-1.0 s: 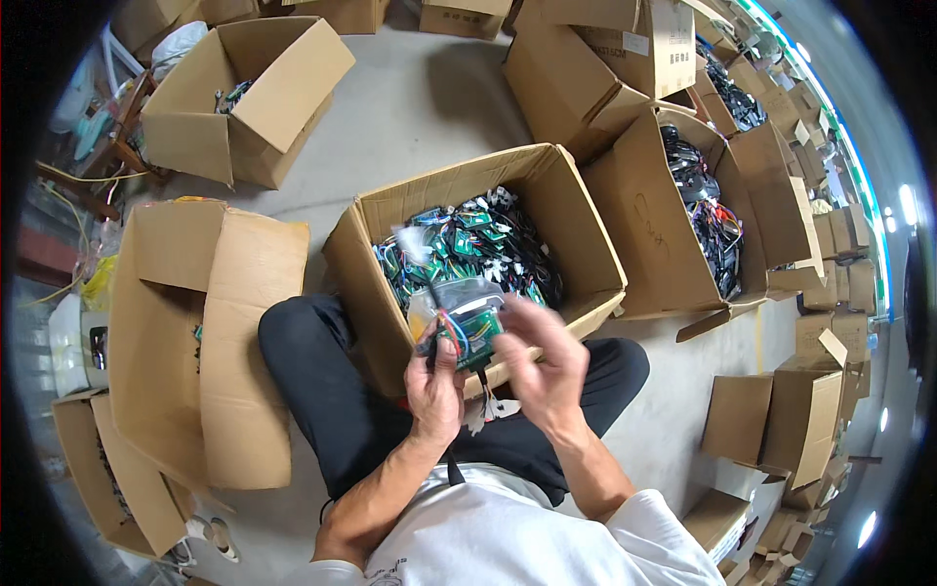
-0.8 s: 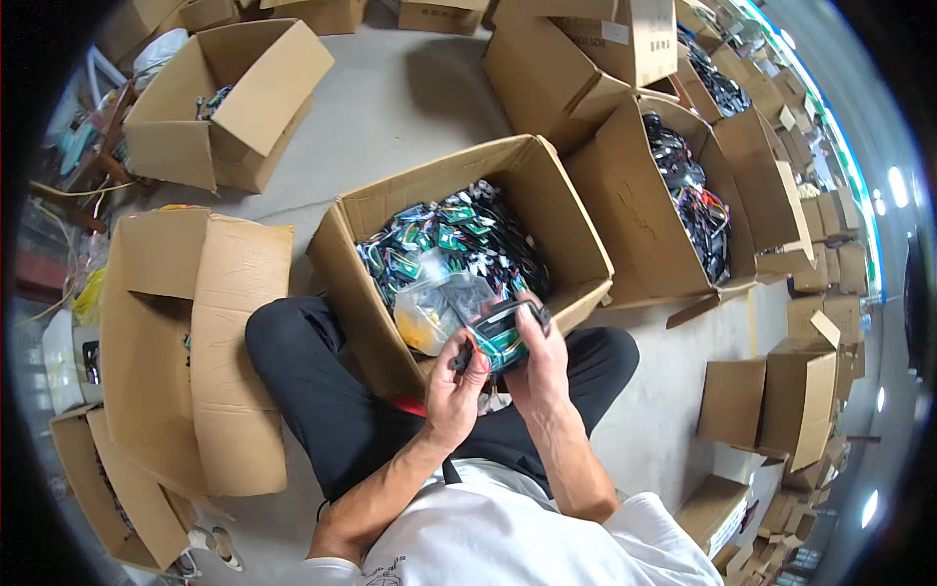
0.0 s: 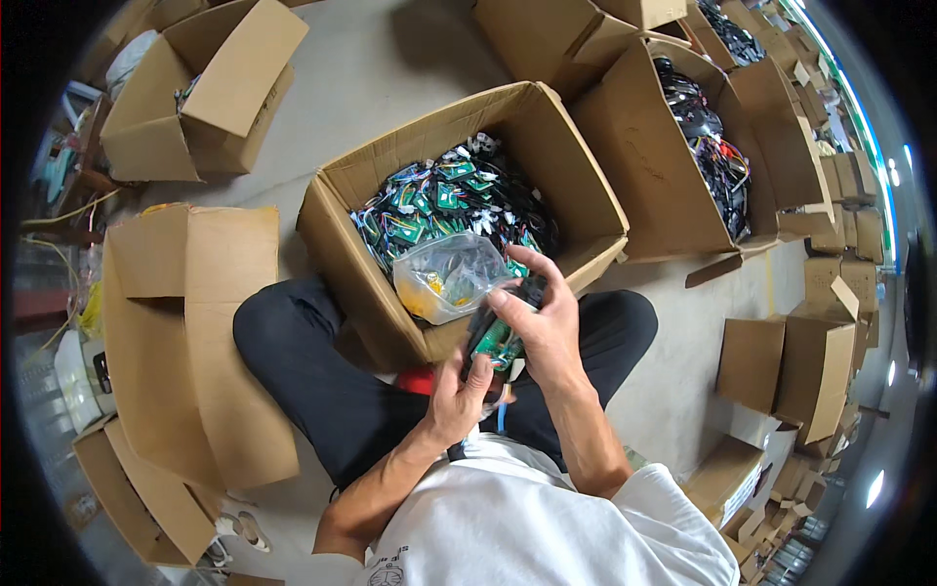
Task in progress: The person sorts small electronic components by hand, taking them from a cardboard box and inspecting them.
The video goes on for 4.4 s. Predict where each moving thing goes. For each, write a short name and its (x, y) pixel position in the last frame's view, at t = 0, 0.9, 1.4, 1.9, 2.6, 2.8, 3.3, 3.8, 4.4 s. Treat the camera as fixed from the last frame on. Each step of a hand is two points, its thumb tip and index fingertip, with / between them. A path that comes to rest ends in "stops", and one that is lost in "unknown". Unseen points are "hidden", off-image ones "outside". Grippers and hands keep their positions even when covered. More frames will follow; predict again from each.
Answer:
green circuit board module with wires: (498, 337) (464, 321) (403, 340) (362, 337) (427, 345) (423, 339) (475, 346) (425, 309) (408, 334)
yellow rubber band: hidden hidden hidden hidden hidden (484, 338) (466, 377) (471, 343) hidden
left hand: (499, 364)/(495, 333) (478, 359)/(460, 318) (401, 358)/(408, 351) (360, 357)/(366, 343) (403, 381)/(439, 354) (404, 375)/(428, 346) (454, 372)/(450, 348) (402, 340)/(437, 334) (401, 366)/(384, 351)
right hand: (491, 298)/(509, 256) (444, 295)/(468, 258) (452, 259)/(451, 261) (457, 290)/(461, 287) (484, 320)/(475, 331) (534, 306)/(529, 325) (548, 439)/(463, 377) (576, 324)/(528, 308) (550, 381)/(446, 287)

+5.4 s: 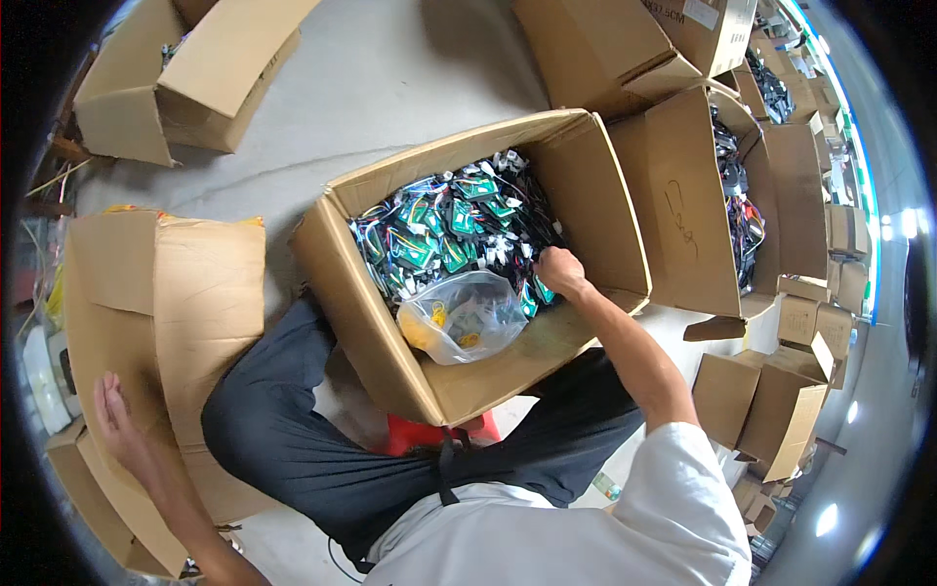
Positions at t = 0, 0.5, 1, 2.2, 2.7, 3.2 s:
circuit board modules with wire harness: (543, 280) (512, 293) (511, 294) (576, 317) (557, 367) (544, 426)
left hand: (109, 391)/(104, 377) (257, 373)/(239, 348) (275, 374)/(268, 357) (539, 320)/(574, 344) (527, 341)/(540, 323) (529, 383)/(546, 385)
right hand: (536, 266)/(543, 267) (514, 268)/(516, 261) (506, 272)/(513, 255) (632, 308)/(626, 298) (608, 432)/(640, 412) (583, 470)/(580, 461)

